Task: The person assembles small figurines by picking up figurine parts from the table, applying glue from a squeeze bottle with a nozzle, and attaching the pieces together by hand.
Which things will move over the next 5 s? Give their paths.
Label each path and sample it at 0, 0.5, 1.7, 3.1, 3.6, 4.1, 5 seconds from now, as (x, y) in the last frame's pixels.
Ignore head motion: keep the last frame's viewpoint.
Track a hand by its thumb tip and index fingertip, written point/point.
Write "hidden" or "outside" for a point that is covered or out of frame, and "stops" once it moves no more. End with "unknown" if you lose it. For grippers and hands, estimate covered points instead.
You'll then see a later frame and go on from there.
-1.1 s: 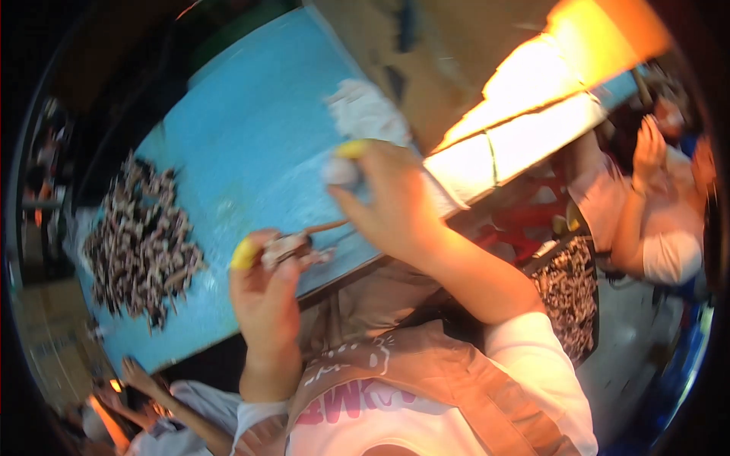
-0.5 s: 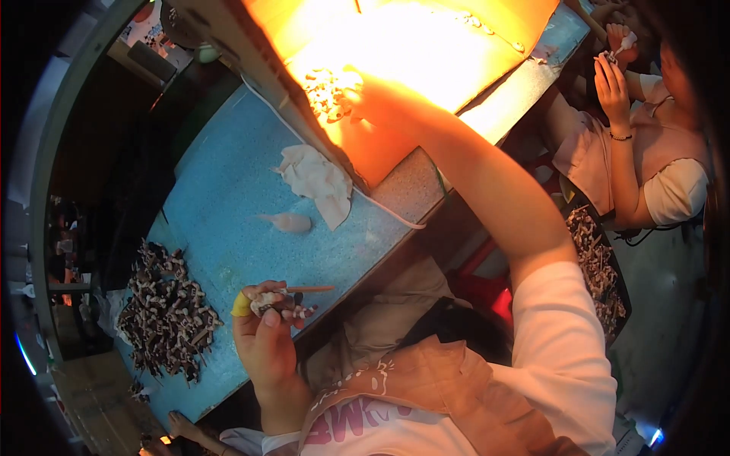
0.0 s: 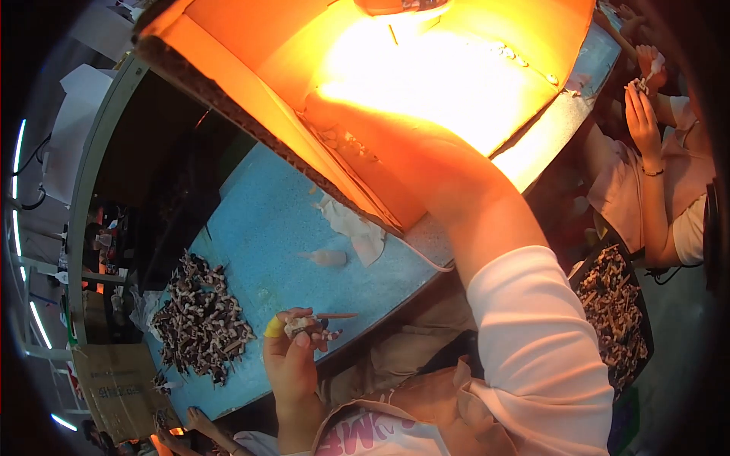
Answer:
small maroon and cream figurine with a stick: (307, 327) (321, 327) (328, 336) (348, 333) (346, 334) (337, 334) (344, 322)
small beige figurine head: hidden hidden (411, 98) (359, 317) (359, 321) (353, 315) (342, 305)
left hand: (306, 335)/(296, 309) (318, 334)/(309, 312) (326, 344)/(316, 319) (355, 348)/(344, 324) (352, 344)/(342, 318) (341, 352)/(332, 321) (342, 342)/(338, 303)
right hand: (302, 130)/(299, 120) (343, 139)/(338, 135) (407, 103)/(412, 103) (368, 331)/(358, 319) (370, 332)/(355, 322) (364, 348)/(350, 338) (362, 347)/(340, 303)

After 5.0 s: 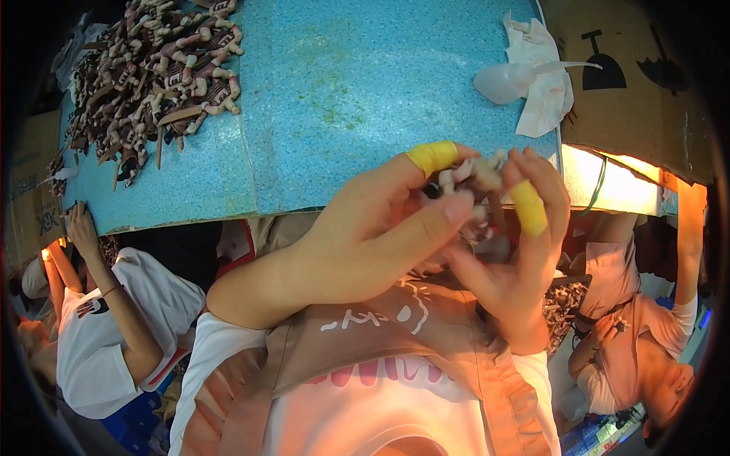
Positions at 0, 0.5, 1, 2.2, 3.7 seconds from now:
small maroon and cream figurine with a stick: (468, 196) (477, 225) (481, 231) (444, 228) (459, 193)
small beige figurine head: (486, 173) (483, 189) (493, 199) hidden hidden
left hand: (457, 230)/(469, 159) (464, 277)/(475, 170) (462, 286)/(487, 176) (445, 255)/(442, 136) (416, 198)/(449, 84)
right hand: (445, 239)/(504, 175) (457, 263)/(497, 177) (460, 277)/(504, 180) (452, 242)/(463, 211) (528, 120)/(538, 105)

